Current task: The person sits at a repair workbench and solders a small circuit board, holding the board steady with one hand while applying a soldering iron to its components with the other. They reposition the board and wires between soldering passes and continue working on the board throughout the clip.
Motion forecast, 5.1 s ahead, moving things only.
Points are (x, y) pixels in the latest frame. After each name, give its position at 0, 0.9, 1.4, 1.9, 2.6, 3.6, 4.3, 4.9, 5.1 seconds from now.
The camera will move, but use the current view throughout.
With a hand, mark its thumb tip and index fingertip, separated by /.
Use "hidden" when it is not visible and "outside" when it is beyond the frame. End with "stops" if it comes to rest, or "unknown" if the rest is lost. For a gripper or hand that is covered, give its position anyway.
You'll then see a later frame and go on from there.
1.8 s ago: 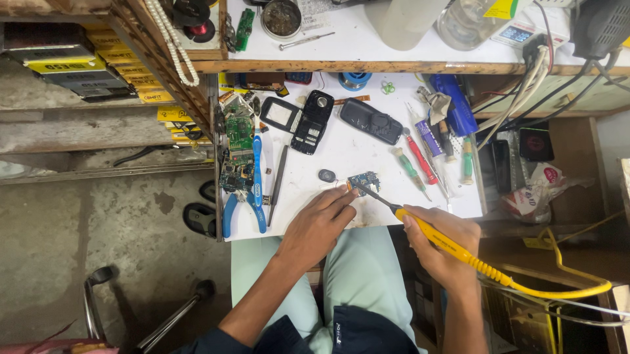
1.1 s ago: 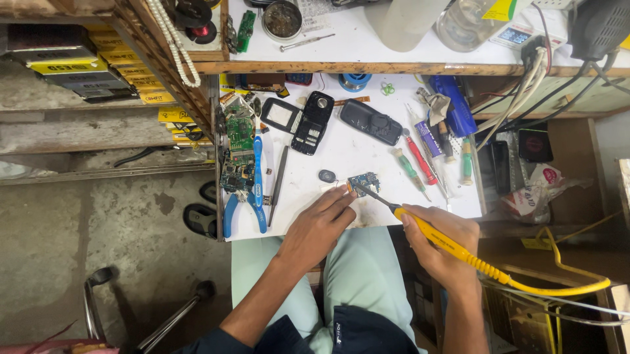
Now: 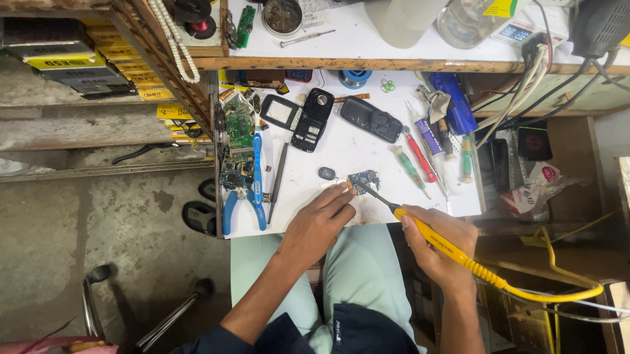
yellow soldering iron: (433, 235) (432, 233) (434, 235) (448, 231) (434, 231) stops
right hand: (407, 215)/(408, 206) (404, 215)/(406, 204) (405, 216)/(406, 205) (423, 214)/(423, 201) (408, 213)/(408, 202) (409, 215)/(410, 204) stops

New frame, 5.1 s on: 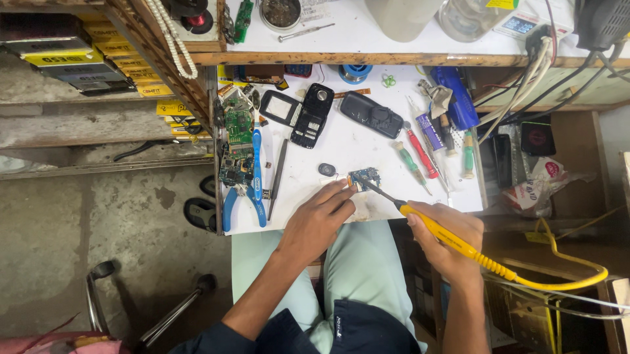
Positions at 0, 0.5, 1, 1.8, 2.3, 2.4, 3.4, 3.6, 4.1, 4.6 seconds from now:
yellow soldering iron: (436, 229) (436, 228) (439, 228) (458, 204) (452, 204) (451, 204) (451, 200) (451, 201) (440, 197) (421, 181)
left hand: (333, 219)/(346, 210) (333, 219)/(347, 209) (333, 220)/(346, 210) (334, 217)/(346, 210) (336, 215)/(346, 209) (335, 215)/(346, 210) (333, 217)/(345, 209) (333, 218)/(345, 211) (341, 194)/(344, 189) (346, 184)/(348, 180)
right hand: (412, 212)/(412, 200) (411, 210)/(413, 198) (415, 211)/(416, 199) (475, 206)/(457, 192) (473, 202)/(452, 190) (472, 202)/(449, 191) (463, 192)/(450, 195) (464, 193)/(450, 192) (458, 193)/(440, 200) (440, 178)/(421, 178)

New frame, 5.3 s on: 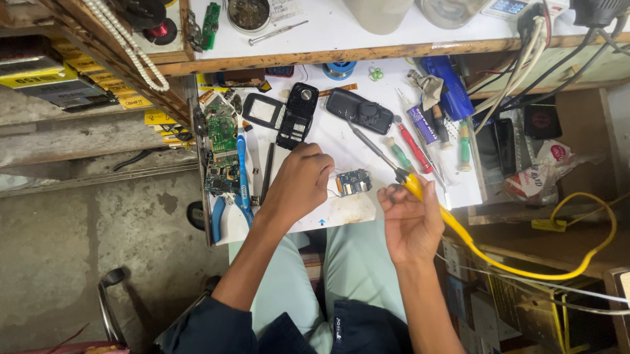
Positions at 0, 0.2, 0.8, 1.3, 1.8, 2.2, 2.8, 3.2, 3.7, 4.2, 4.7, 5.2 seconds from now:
yellow soldering iron: (417, 189) (426, 197) (437, 219) (439, 236) (429, 234) (429, 232) (427, 233) (426, 234) (425, 233) (425, 235) (428, 234) (431, 235)
left hand: (327, 170)/(328, 171) (319, 169)/(328, 167) (315, 172)/(320, 168) (317, 169)/(323, 166) stops
right hand: (435, 186)/(415, 178) (442, 196)/(424, 184) (442, 216)/(432, 206) (425, 220)/(419, 213) (408, 215)/(405, 210) (410, 215)/(407, 209) (408, 216)/(404, 208) (406, 216)/(403, 208) (405, 217)/(402, 208) (404, 218)/(403, 209) (409, 216)/(406, 210) (413, 216)/(410, 210)

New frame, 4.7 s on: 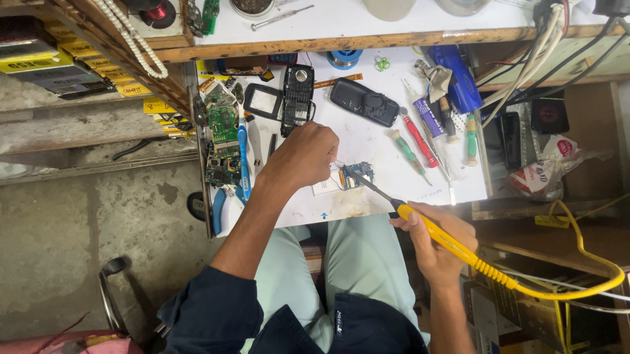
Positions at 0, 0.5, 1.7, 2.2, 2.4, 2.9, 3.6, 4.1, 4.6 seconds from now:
left hand: (323, 159)/(326, 158) (321, 159)/(325, 159) (322, 156)/(327, 158) (324, 156)/(325, 158) (324, 156)/(326, 158) (324, 156)/(329, 159) (338, 163)/(329, 159) (330, 161)/(332, 162) (327, 162)/(330, 162)

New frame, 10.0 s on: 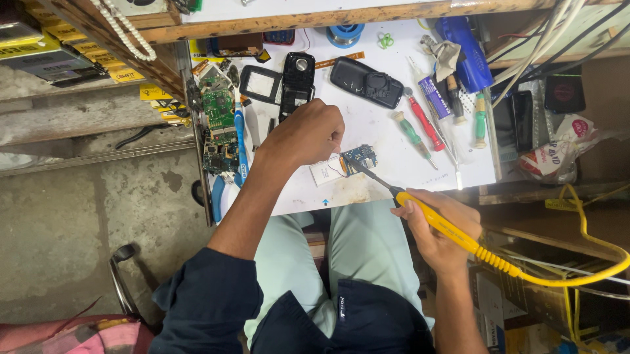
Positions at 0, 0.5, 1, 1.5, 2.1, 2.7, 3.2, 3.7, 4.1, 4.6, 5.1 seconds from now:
yellow soldering iron: (433, 218) (433, 219) (440, 217) (445, 217) (450, 218) (445, 219) (438, 217) (434, 215) (433, 215) (434, 215) (440, 214)
right hand: (410, 200)/(411, 190) (408, 199)/(410, 190) (417, 198)/(416, 189) (422, 197)/(420, 189) (429, 197)/(426, 190) (422, 200)/(423, 190) (413, 199)/(415, 188) (408, 197)/(411, 186) (407, 196)/(411, 186) (407, 197)/(411, 186) (414, 196)/(415, 185)

